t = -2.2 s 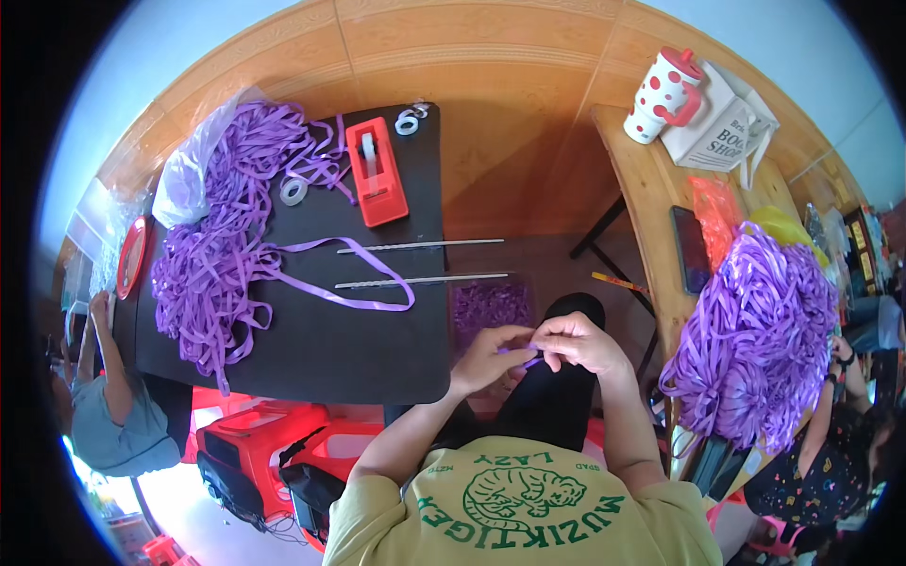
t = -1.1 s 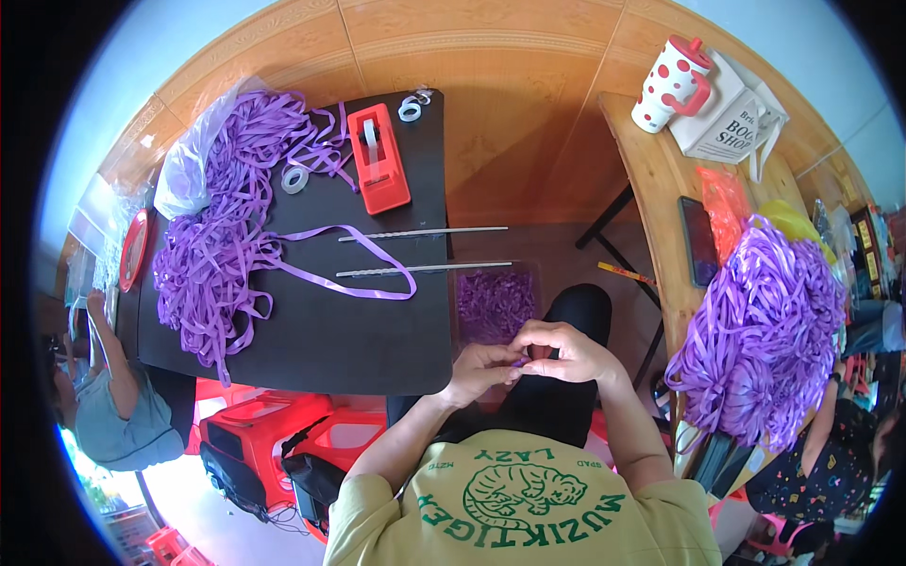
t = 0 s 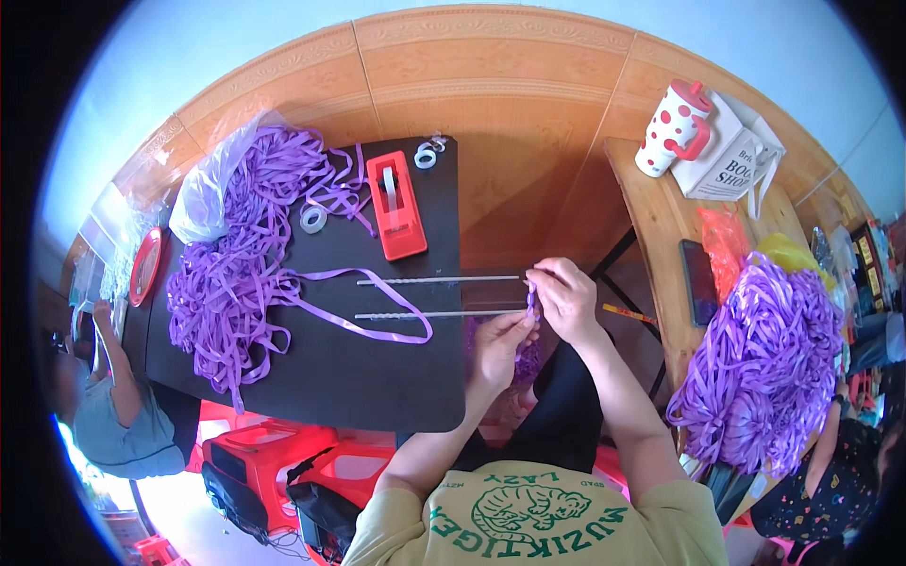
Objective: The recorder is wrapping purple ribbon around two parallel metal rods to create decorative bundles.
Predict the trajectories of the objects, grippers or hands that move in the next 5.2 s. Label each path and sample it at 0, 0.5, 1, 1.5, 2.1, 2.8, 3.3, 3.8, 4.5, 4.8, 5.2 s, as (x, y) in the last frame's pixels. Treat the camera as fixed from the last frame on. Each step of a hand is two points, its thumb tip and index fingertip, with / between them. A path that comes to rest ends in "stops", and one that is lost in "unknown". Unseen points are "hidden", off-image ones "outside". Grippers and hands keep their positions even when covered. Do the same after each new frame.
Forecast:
purple ribbon loop: (531, 301) (509, 295) (505, 311) (499, 323) (495, 323) (501, 317) (503, 343) (505, 347) (502, 352) (505, 353) (507, 306)
left hand: (533, 322)/(540, 317) (509, 312)/(511, 303) (508, 319)/(511, 315) (508, 339)/(510, 338) (499, 377)/(498, 369) (507, 369)/(503, 367) (509, 312)/(510, 305) (508, 308)/(508, 308) (509, 303)/(507, 301) (510, 302)/(512, 290) (511, 312)/(519, 303)
right hand: (543, 280)/(535, 273) (510, 285)/(510, 277) (504, 354)/(502, 353) (496, 369)/(497, 371) (493, 371)/(486, 373) (496, 378)/(490, 377) (492, 407)/(488, 407) (494, 417)/(493, 416) (493, 431)/(488, 427) (492, 433)/(491, 431) (495, 417)/(494, 417)

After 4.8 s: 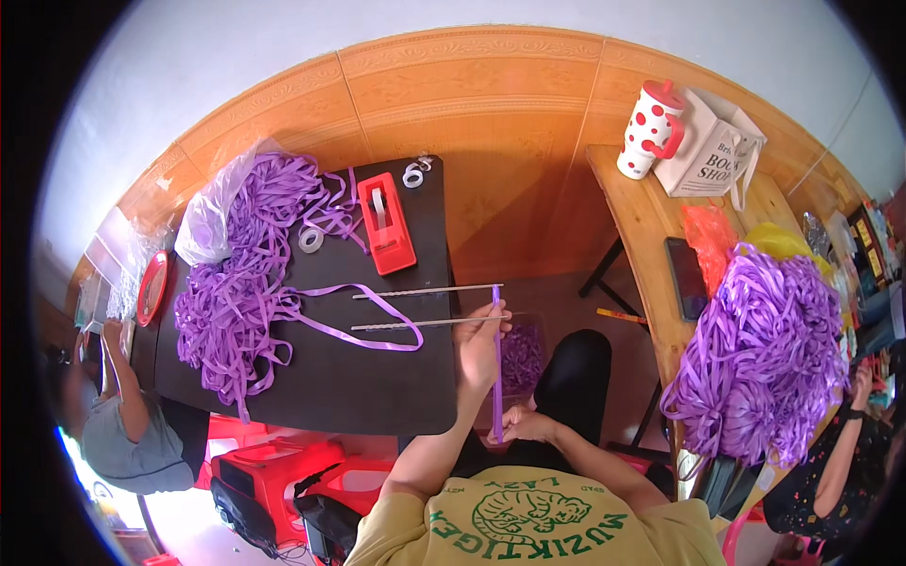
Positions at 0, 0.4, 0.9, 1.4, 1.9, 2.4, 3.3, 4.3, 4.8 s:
purple ribbon loop: (498, 362) (497, 317) (496, 322) (497, 323) (498, 319) (498, 326) (495, 272) (494, 318) (500, 339)
left hand: (498, 312)/(500, 301) (499, 321)/(506, 312) (500, 324)/(505, 315) (502, 335)/(508, 329) (500, 338)/(508, 335) (507, 368)/(515, 370) (494, 315)/(493, 296) (495, 321)/(501, 315) (495, 322)/(501, 314)
right hand: (492, 442)/(492, 440) (494, 427)/(494, 426) (495, 433)/(494, 428) (497, 427)/(498, 426) (539, 365)/(538, 356) (500, 350)/(493, 335) (487, 265)/(494, 271) (505, 364)/(506, 349) (504, 401)/(501, 392)

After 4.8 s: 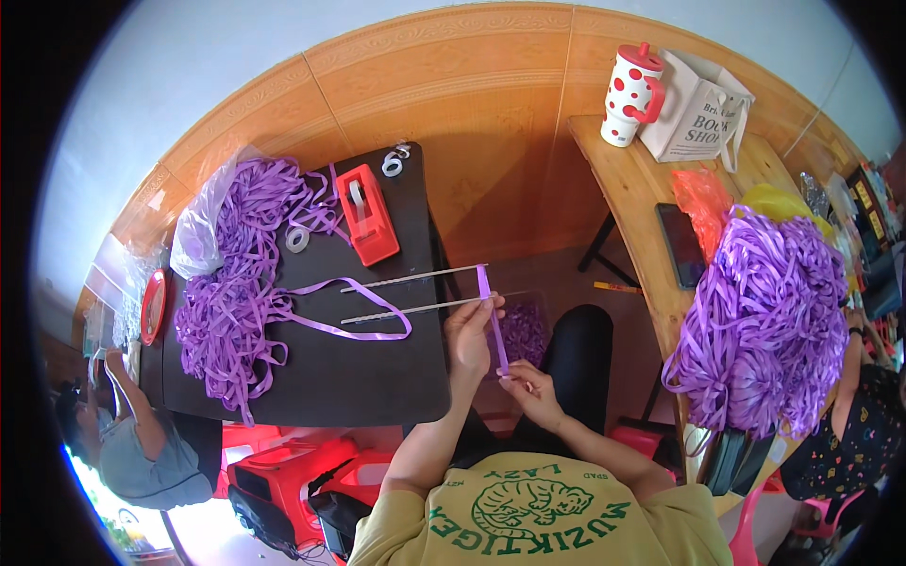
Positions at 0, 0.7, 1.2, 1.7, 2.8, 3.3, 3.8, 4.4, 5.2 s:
purple ribbon loop: (494, 320) (493, 321) (493, 325) (492, 318) (545, 308) (582, 370) (542, 355) (525, 360) (505, 307)
left hand: (487, 303)/(493, 295) (494, 325)/(498, 314) (485, 312)/(494, 306) (495, 310)/(502, 304) (515, 333)/(509, 313) (551, 356)/(561, 356) (516, 370)/(522, 373) (510, 366)/(523, 354) (508, 319)/(512, 314)
right hand: (504, 384)/(501, 375) (500, 391)/(495, 375) (499, 399)/(496, 382) (492, 385)/(493, 386) (628, 284)/(621, 290) (591, 317)/(593, 312) (576, 316)/(570, 301) (534, 365)/(525, 353) (510, 288)/(514, 286)

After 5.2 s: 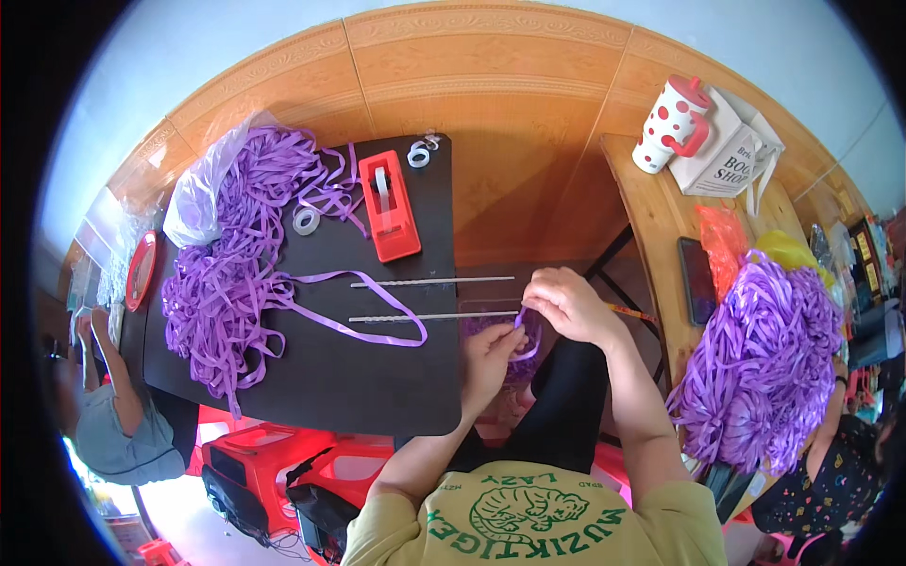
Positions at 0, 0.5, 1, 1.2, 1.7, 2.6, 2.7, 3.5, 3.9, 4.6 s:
purple ribbon loop: (521, 321) (500, 287) (496, 291) (495, 289) (489, 291) (490, 333) (490, 333) (491, 339) (486, 316) (490, 321)
left hand: (520, 334)/(524, 328) (501, 305)/(498, 295) (499, 298)/(496, 288) (500, 296)/(500, 295) (494, 297)/(495, 297) (492, 297)/(492, 295) (493, 297)/(492, 295) (492, 297)/(494, 296) (499, 337)/(496, 328) (493, 375)/(488, 378)
right hand: (531, 305)/(535, 303) (501, 263)/(505, 270) (497, 295)/(498, 307) (504, 311)/(497, 300) (500, 319)/(496, 302) (492, 349)/(491, 350) (492, 350)/(491, 351) (491, 377)/(486, 370) (488, 377)/(483, 376) (495, 366)/(496, 370)

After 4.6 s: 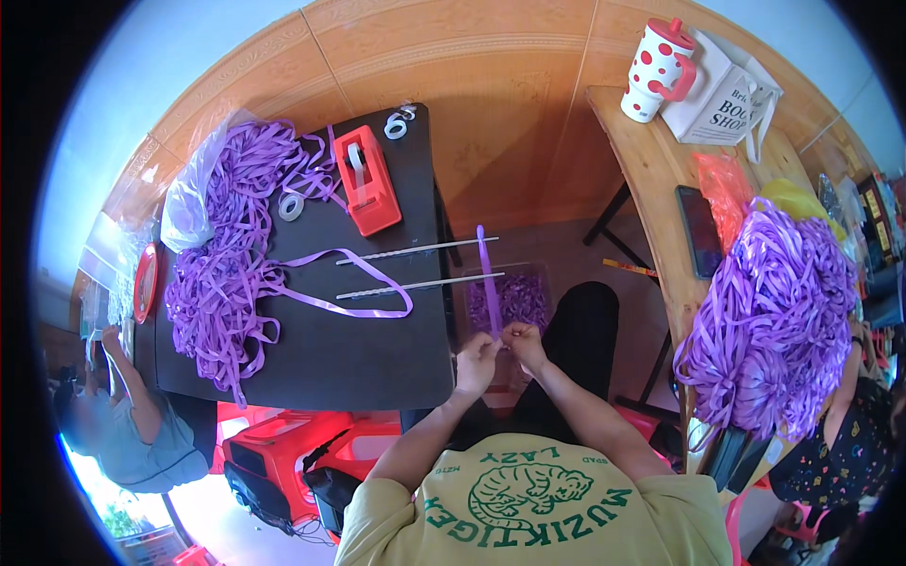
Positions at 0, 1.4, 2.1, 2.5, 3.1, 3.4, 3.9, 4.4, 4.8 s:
purple ribbon loop: (490, 286) (496, 297) (501, 323) (499, 325) (497, 284) (496, 283) (494, 277) (476, 278) (499, 250)
left hand: (495, 341)/(491, 344) (500, 355)/(496, 352) (499, 281)/(502, 276) (491, 279)/(488, 268) (494, 282)/(502, 279) (500, 299)/(506, 298) (498, 312)/(505, 317) (491, 343)/(462, 288) (504, 306)/(497, 283)
right hand: (499, 332)/(500, 336) (499, 364)/(499, 364) (494, 400)/(504, 398) (494, 407)/(503, 403) (520, 361)/(520, 358) (533, 299)/(528, 284) (503, 306)/(495, 290) (492, 230)/(488, 233) (484, 214)/(478, 215)

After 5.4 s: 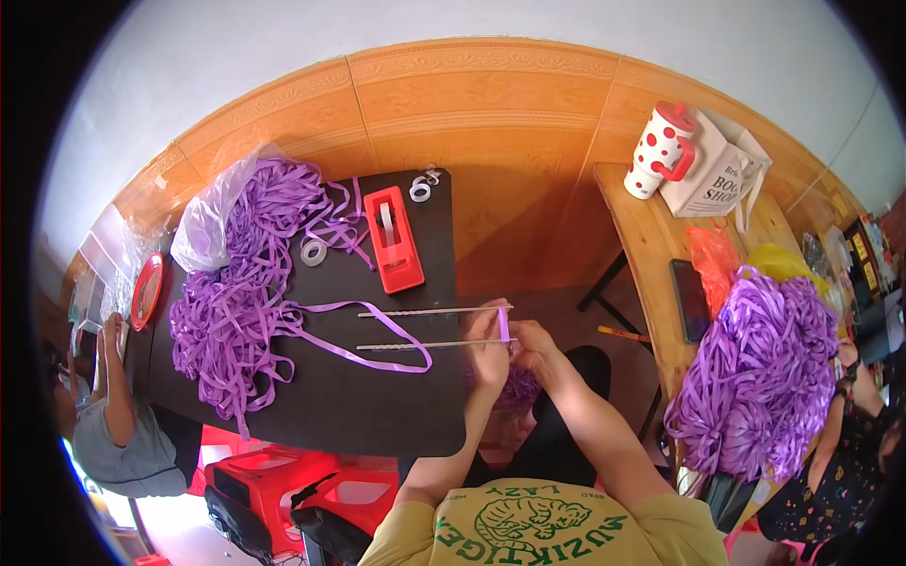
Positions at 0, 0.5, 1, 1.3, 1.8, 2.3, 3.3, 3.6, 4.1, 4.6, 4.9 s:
purple ribbon loop: (504, 325) (494, 336) (497, 348) (497, 343) (504, 349) (507, 348) (503, 325) stops
left hand: (499, 317)/(503, 302) (496, 337)/(502, 330) (496, 338)/(504, 332) (504, 370)/(512, 366) (508, 384)/(520, 385) (513, 387)/(529, 388) (499, 321)/(506, 308) (498, 328)/(503, 316) (493, 332)/(501, 318) (491, 351)/(506, 334) (472, 338)/(511, 334)
right hand: (499, 325)/(497, 324) (515, 375)/(515, 361) (502, 407)/(503, 404) (505, 427)/(504, 416) (514, 368)/(511, 357) (510, 365)/(508, 349) (505, 317)/(497, 320) (520, 347)/(523, 334) (500, 351)/(498, 345) (504, 356)/(499, 362) (506, 353)/(501, 359)

